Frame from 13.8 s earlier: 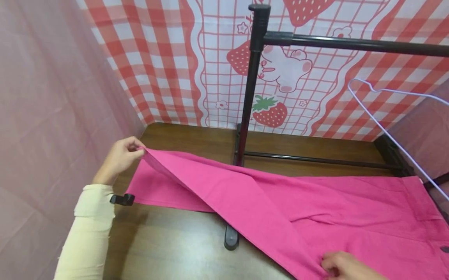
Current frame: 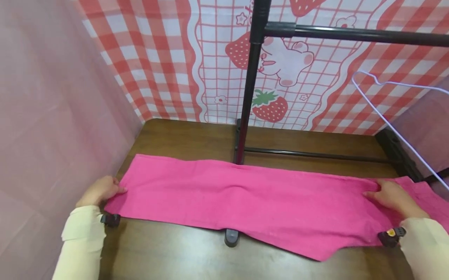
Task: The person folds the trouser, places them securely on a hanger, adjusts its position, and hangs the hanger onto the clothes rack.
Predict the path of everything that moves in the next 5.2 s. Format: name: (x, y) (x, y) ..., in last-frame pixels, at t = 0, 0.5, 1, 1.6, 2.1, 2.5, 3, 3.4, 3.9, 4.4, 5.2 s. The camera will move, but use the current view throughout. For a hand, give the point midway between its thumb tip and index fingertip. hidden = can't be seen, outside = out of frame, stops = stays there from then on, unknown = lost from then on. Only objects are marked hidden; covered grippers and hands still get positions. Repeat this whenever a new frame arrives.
left hand: (128, 189) (142, 160) (142, 158) (134, 177) (135, 180) (137, 178) (141, 178) unknown

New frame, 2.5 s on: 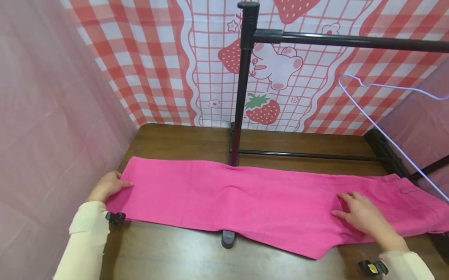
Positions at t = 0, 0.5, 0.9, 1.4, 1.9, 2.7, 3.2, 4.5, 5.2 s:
pink trousers: (277, 205) (278, 206) (277, 206) (276, 205) (277, 206) (277, 210) (274, 217) (275, 212) (275, 214)
right hand: (338, 203) (313, 215) (295, 237) (296, 233) (331, 241) (333, 254) unknown

